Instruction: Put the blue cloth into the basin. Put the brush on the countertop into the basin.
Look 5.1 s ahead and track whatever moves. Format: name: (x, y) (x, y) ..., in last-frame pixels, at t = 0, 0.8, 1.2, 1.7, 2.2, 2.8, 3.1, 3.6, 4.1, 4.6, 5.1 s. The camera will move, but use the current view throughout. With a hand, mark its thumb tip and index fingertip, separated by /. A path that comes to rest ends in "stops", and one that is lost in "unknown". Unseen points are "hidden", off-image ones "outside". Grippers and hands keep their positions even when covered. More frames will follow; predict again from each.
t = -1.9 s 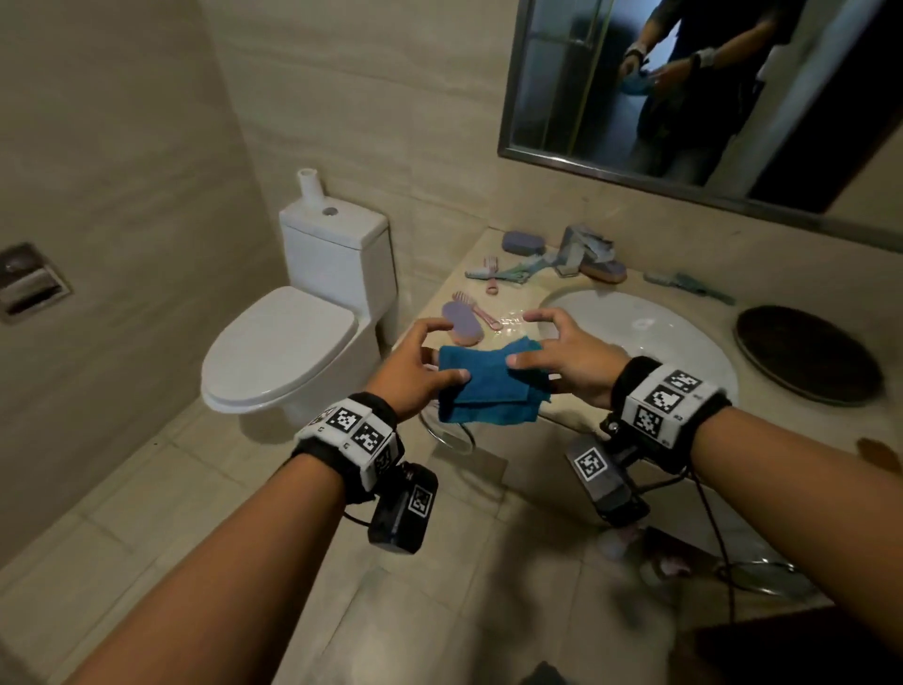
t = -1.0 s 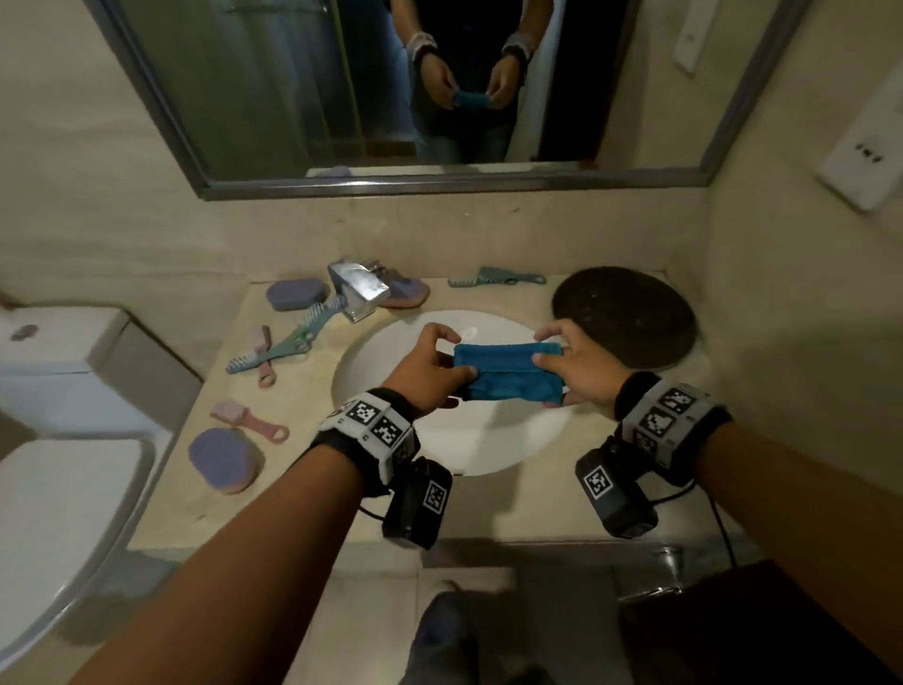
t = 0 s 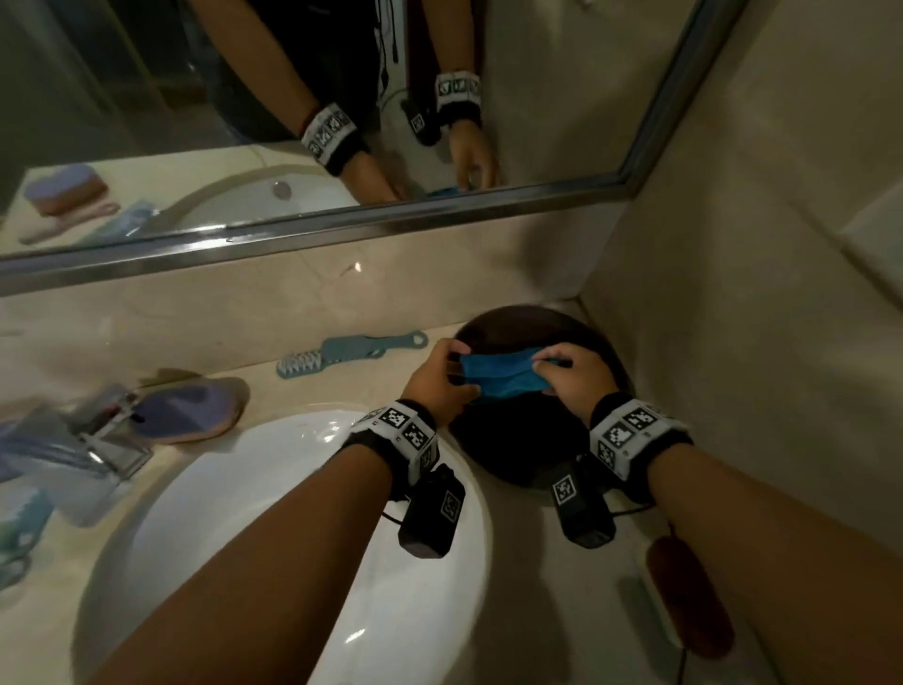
blue cloth: (504, 373) (507, 334) stops
teal scrub brush: (319, 360) (319, 360) (319, 360) (319, 360) (320, 364) (325, 383) (343, 383) (388, 388) (467, 396) (472, 392) (467, 386)
blue scrub brush: (372, 345) (372, 345) (372, 345) (363, 348) (369, 350) (369, 359) (382, 335) (413, 336) (520, 329) (505, 368) (486, 377)
left hand: (479, 387)/(471, 356) (483, 360)/(472, 318) (415, 393)/(400, 340) (316, 404)/(311, 358) (304, 377)/(307, 347) (298, 396)/(292, 372) (320, 391)/(308, 372) (363, 369)/(361, 343) (457, 365)/(441, 340) (468, 368)/(458, 342) (468, 362)/(451, 337)
right hand: (531, 364)/(529, 363) (530, 346)/(532, 318) (476, 359)/(475, 326) (384, 358)/(374, 334) (389, 353)/(379, 333) (380, 370)/(385, 357) (387, 359)/(395, 359) (411, 373)/(412, 379) (531, 357)/(521, 361) (514, 377)/(505, 365) (501, 387)/(491, 361)

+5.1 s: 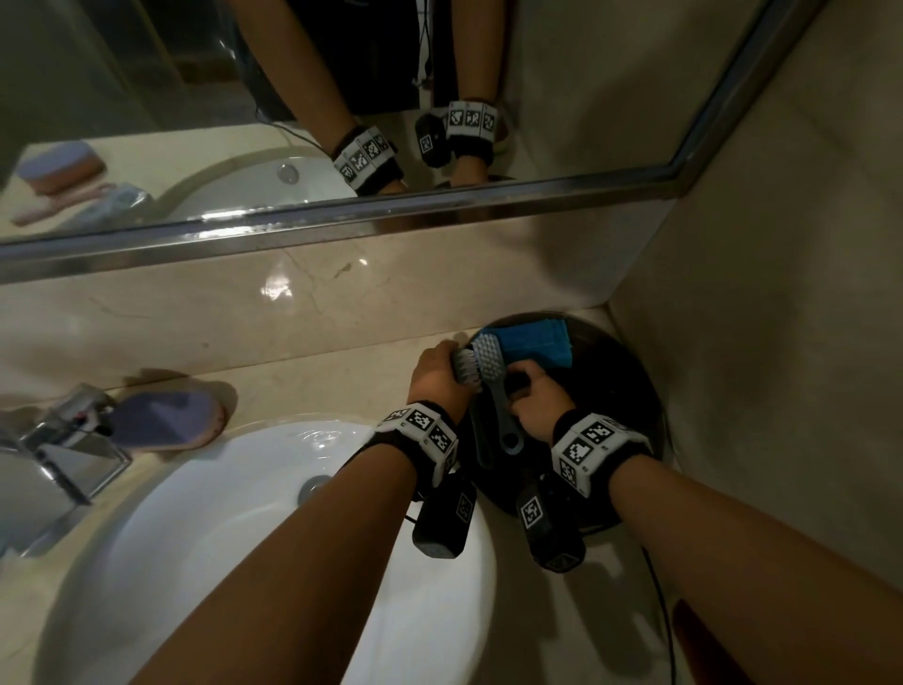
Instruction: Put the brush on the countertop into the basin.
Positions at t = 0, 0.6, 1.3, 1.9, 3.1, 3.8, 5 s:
teal scrub brush: (476, 404) (472, 407) (476, 423) stops
light blue scrub brush: outside outside outside outside outside outside (46, 529)
left hand: (478, 376)/(460, 346) (465, 383)/(452, 345) (300, 442)/(278, 360) outside outside outside outside
right hand: (514, 406)/(504, 374) (506, 407)/(499, 366) (410, 408)/(403, 348) (74, 654)/(88, 536) outside outside outside

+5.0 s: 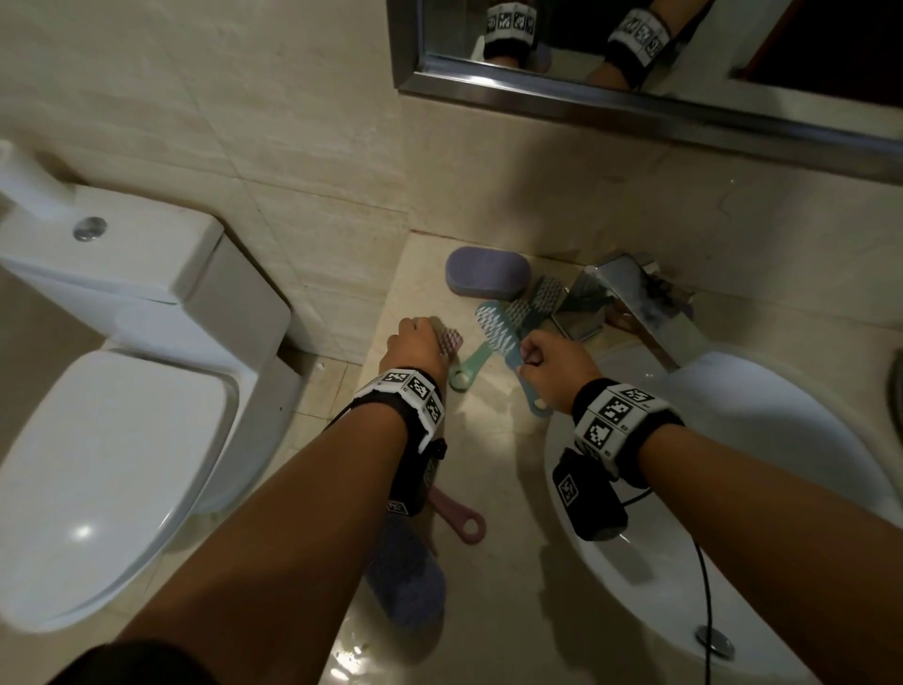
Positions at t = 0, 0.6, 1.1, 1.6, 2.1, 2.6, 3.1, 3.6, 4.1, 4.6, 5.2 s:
pink scrub brush: (447, 343) (441, 334) (574, 415) outside outside outside outside outside outside outside outside
light blue scrub brush: (512, 354) (523, 345) (670, 375) outside outside outside outside outside outside outside outside
left hand: (441, 352)/(424, 332) (448, 341)/(439, 295) (627, 417)/(609, 333) outside outside outside outside outside outside outside outside
right hand: (523, 366)/(524, 362) (528, 365)/(531, 338) (695, 411)/(708, 337) outside outside outside outside outside outside outside outside

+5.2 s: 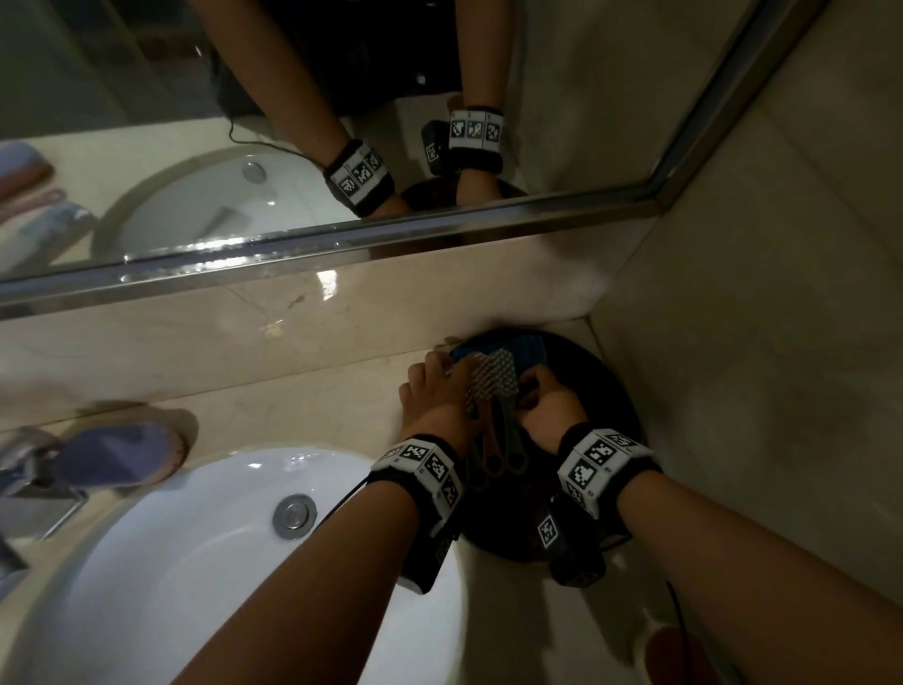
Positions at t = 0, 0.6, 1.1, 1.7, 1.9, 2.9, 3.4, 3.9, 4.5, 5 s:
left hand: (489, 408)/(476, 352) (432, 457)/(420, 389) (248, 613)/(211, 502) outside outside outside outside outside outside outside
right hand: (519, 409)/(521, 388) (509, 428)/(509, 384) (439, 577)/(440, 501) outside outside outside outside outside outside outside

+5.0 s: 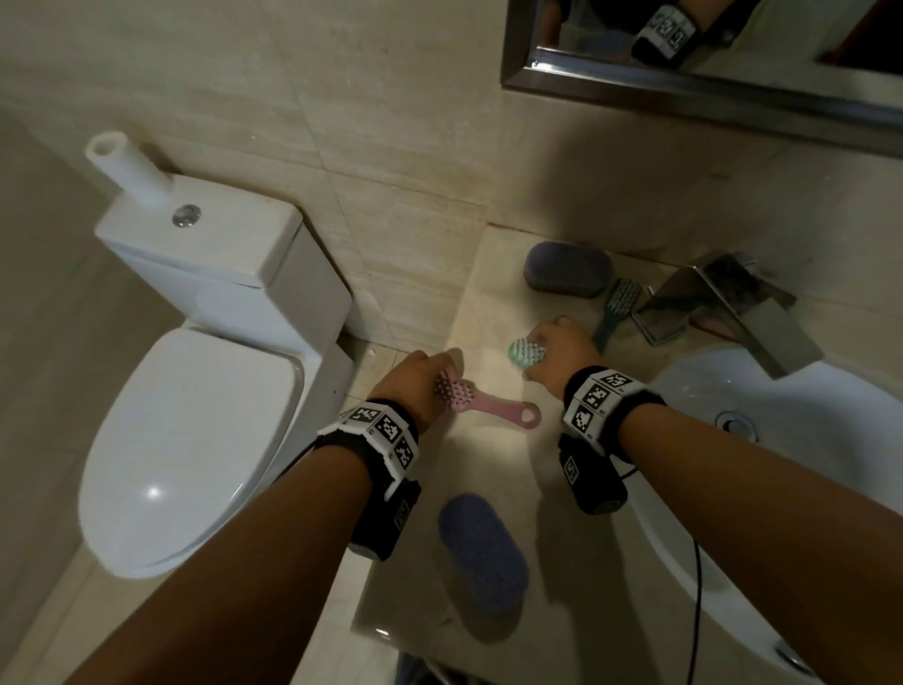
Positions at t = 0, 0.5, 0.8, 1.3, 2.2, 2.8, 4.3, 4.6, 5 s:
pink scrub brush: (487, 403) (485, 410) (589, 420) outside outside outside outside outside outside
mint green scrub brush: (528, 353) (562, 351) (664, 344) outside outside outside outside outside outside
left hand: (446, 397)/(453, 373) (471, 399)/(475, 373) (578, 381)/(586, 350) outside outside outside outside outside outside
right hand: (523, 376)/(529, 344) (551, 378)/(567, 347) (646, 376)/(672, 324) outside outside outside outside outside outside

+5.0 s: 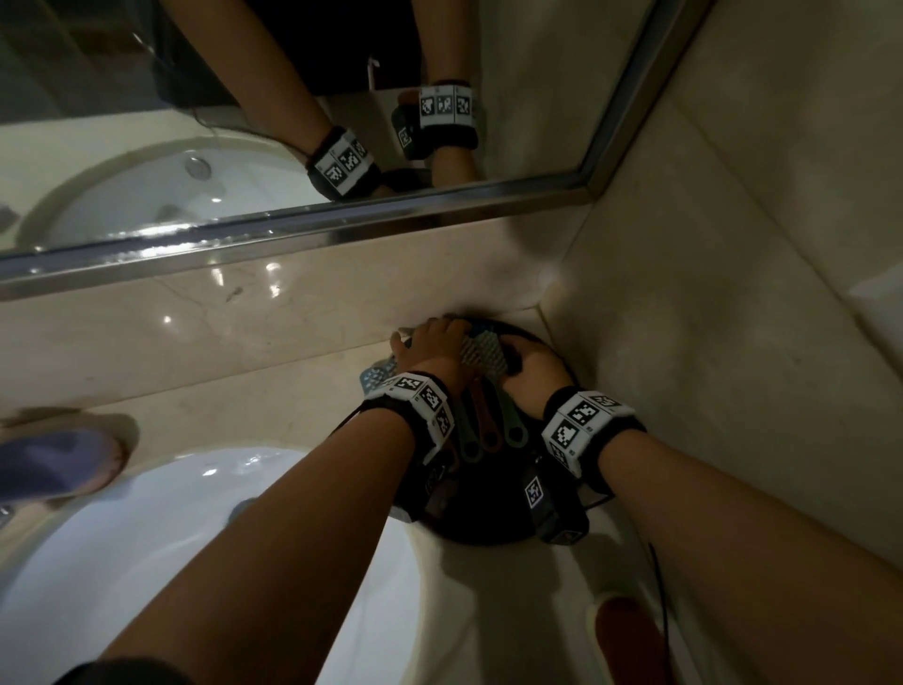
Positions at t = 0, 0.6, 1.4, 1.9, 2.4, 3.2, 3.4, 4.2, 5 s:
left hand: (479, 362)/(468, 321) (435, 375)/(416, 312) outside/(174, 654) outside outside outside outside outside outside
right hand: (496, 368)/(495, 340) (495, 378)/(491, 339) (412, 673)/(397, 580) outside outside outside outside outside outside

